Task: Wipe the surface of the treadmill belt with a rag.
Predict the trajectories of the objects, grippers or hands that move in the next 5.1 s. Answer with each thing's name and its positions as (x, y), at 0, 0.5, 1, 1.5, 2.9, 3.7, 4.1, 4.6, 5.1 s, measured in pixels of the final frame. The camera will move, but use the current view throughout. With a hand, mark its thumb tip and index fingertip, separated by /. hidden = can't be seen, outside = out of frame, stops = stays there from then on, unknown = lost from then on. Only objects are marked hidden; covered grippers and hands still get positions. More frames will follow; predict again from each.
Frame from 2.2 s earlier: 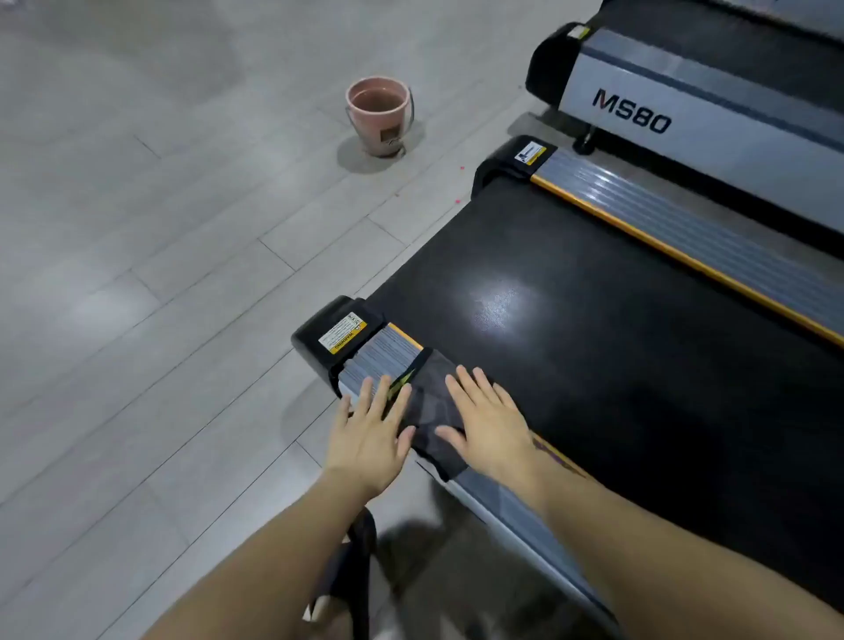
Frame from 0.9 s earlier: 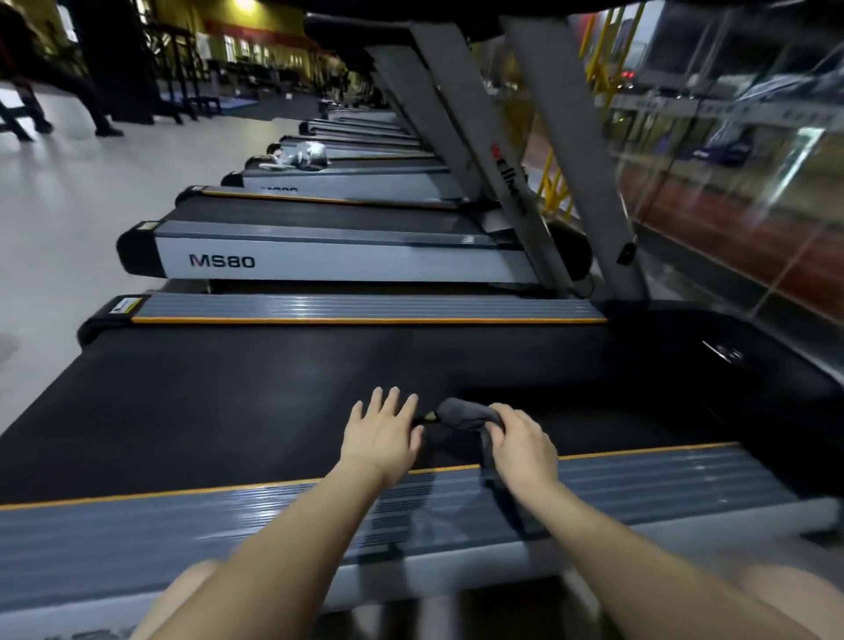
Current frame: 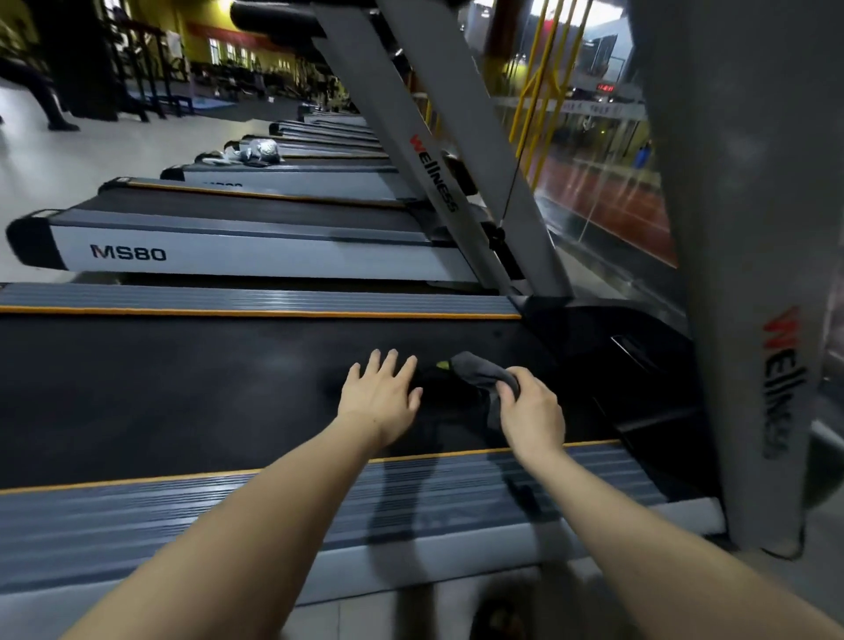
gray rag with green trim: (484, 376) (478, 363) (487, 329) (481, 342) (491, 324) (505, 320) (517, 322) (521, 325) (524, 327)
left hand: (418, 385)/(410, 354) (429, 383)/(427, 360) (446, 356)/(445, 342) (448, 344)/(446, 334) stops
right hand: (503, 380)/(503, 376) (492, 367)/(491, 366) (497, 334)/(501, 330) (482, 349)/(483, 340) (491, 330)/(494, 327) (503, 326)/(507, 326) (519, 329)/(520, 327) (518, 330)/(523, 330) (520, 332)/(525, 333)

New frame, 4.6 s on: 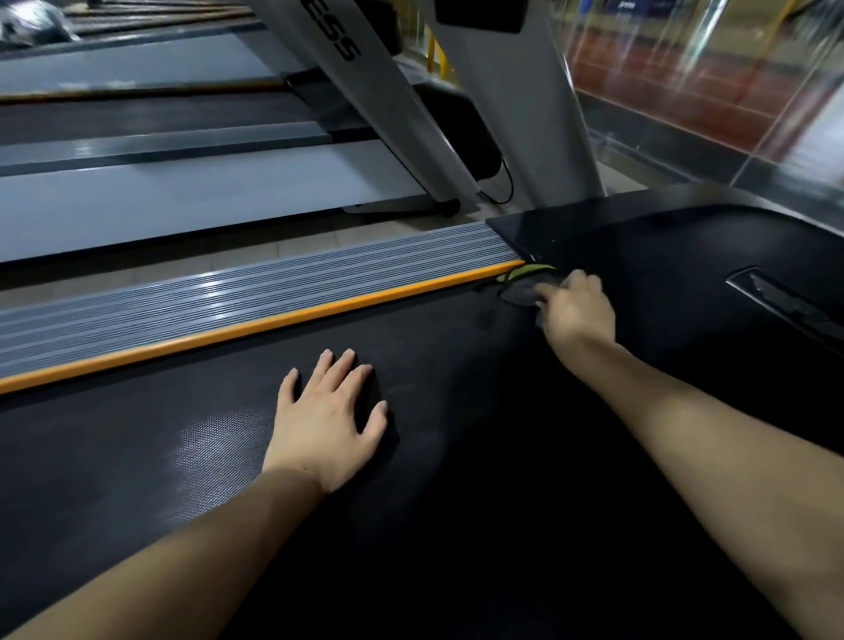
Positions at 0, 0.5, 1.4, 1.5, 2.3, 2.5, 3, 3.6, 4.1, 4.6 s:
gray rag with green trim: (533, 289) (544, 297) (465, 331) (548, 307) (435, 357) (548, 322) (555, 325) (571, 329) (577, 331) (586, 338)
right hand: (530, 303)/(537, 299) (538, 311)/(545, 307) (479, 352)/(474, 341) (545, 326)/(543, 318) (437, 384)/(425, 345) (558, 340)/(541, 317) (555, 339)/(553, 333) (577, 345)/(571, 336) (582, 346)/(573, 338) (592, 356)/(583, 341)

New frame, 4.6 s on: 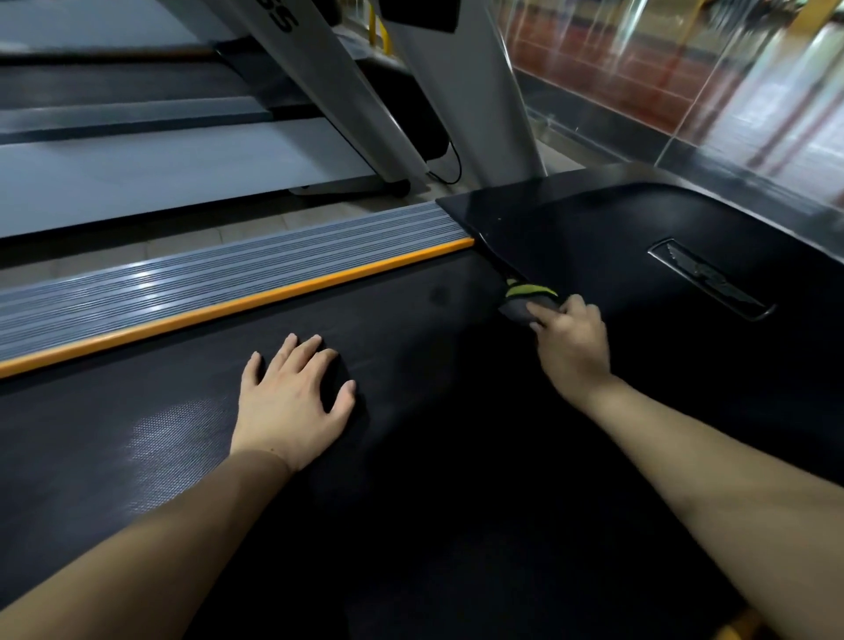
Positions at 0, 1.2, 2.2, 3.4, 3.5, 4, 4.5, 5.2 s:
gray rag with green trim: (531, 306) (539, 332) (554, 341) (457, 399) (468, 396) (443, 425) (459, 425) (513, 406)
left hand: (348, 382)/(330, 358) (384, 434)/(366, 407) (393, 433)/(378, 413) stops
right hand: (537, 323)/(528, 309) (540, 349)/(537, 338) (557, 366)/(548, 351) (472, 432)/(462, 409) (482, 424)/(469, 400) (459, 461)/(442, 436) (462, 466)/(458, 437) (531, 424)/(539, 394)

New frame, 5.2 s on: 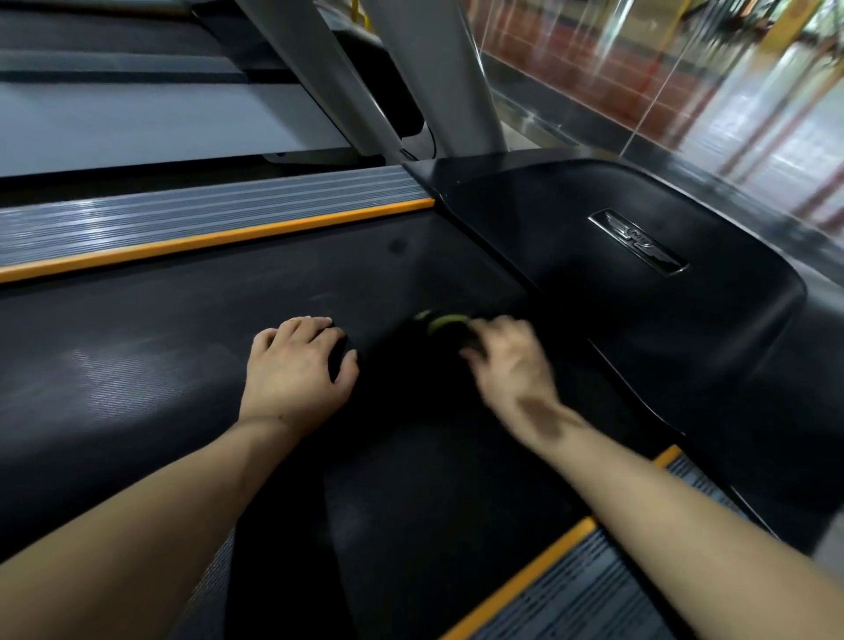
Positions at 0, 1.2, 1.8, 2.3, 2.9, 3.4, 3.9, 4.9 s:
gray rag with green trim: (455, 335) (532, 337) (523, 347) (538, 349) (524, 372) (520, 372) (546, 359) (528, 369)
left hand: (350, 352)/(337, 337) (396, 480)/(358, 376) (393, 476)/(355, 377) (390, 475)/(354, 379) (391, 476)/(358, 379) (388, 476)/(353, 381) (404, 516)/(369, 400) (406, 512)/(370, 399)
right hand: (470, 350)/(478, 326) (537, 355)/(552, 344) (529, 368)/(543, 359) (544, 368)/(561, 358) (533, 394)/(549, 381) (539, 374)/(537, 364) (567, 384)/(569, 366) (545, 395)/(544, 379)

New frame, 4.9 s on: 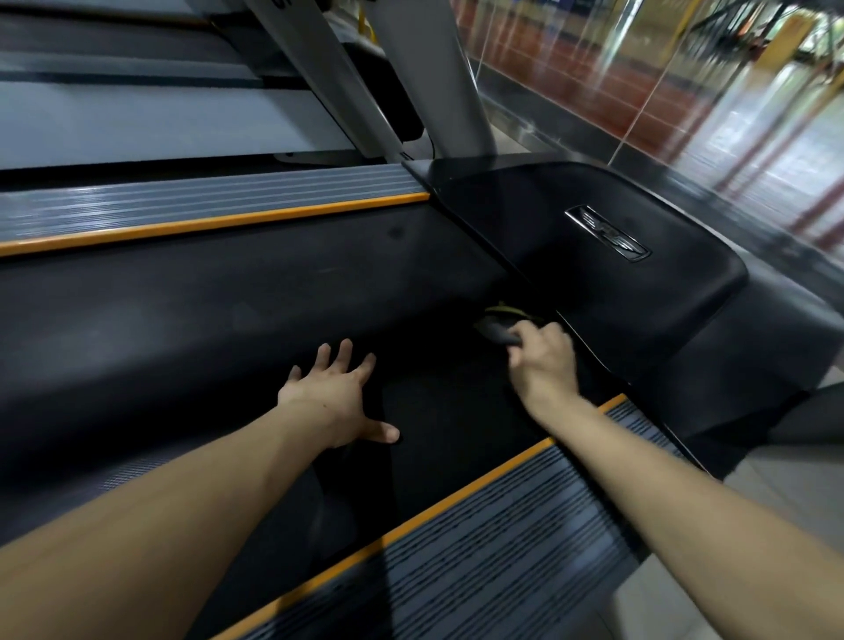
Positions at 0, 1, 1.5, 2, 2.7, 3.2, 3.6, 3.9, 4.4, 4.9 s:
gray rag with green trim: (504, 329) (525, 338) (536, 332) (546, 331) (444, 375) (345, 398) (451, 370) (381, 407) (389, 401) (303, 344)
left hand: (398, 431)/(371, 347) (398, 432)/(370, 348) (397, 431)/(370, 346) (397, 432)/(369, 347) (353, 416)/(335, 374) (267, 455)/(262, 406) (249, 487)/(241, 434) (256, 496)/(236, 439) (244, 495)/(231, 448) (183, 453)/(180, 409)
right hand: (517, 350)/(517, 338) (543, 363)/(546, 353) (549, 351)/(557, 346) (554, 350)/(559, 345) (452, 396)/(457, 385) (365, 422)/(364, 413) (461, 395)/(466, 382) (408, 432)/(410, 415) (395, 422)/(407, 410) (310, 374)/(320, 349)

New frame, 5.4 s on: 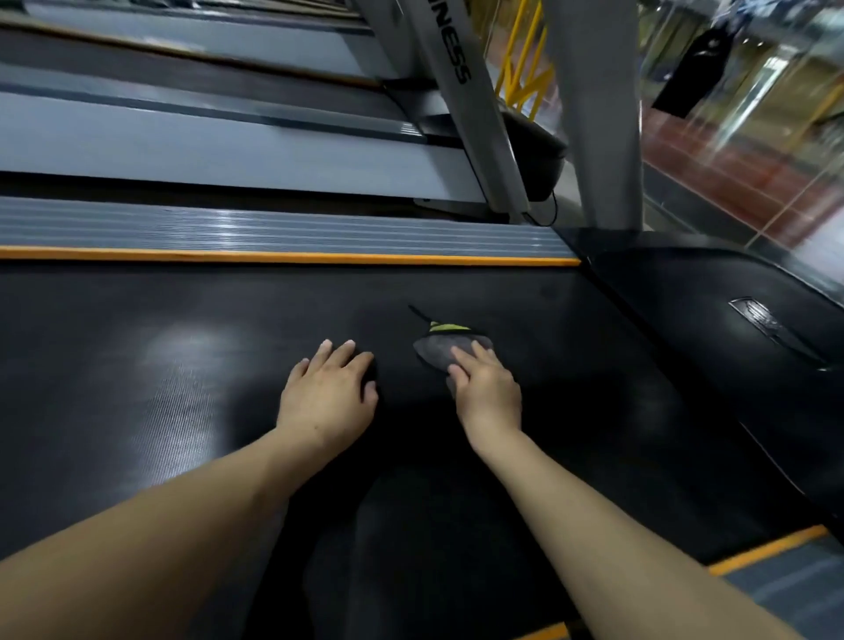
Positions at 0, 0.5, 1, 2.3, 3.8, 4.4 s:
gray rag with green trim: (450, 348) (447, 280) (333, 289) (379, 279) (349, 278) (385, 272)
left hand: (370, 380)/(370, 351) (340, 316)/(341, 300) (251, 325)/(256, 310) (242, 328)/(249, 313) stops
right hand: (455, 365)/(456, 349) (452, 287)/(450, 279) (339, 299)/(338, 296) (378, 290)/(392, 273) (356, 289)/(360, 277) (390, 284)/(392, 273)

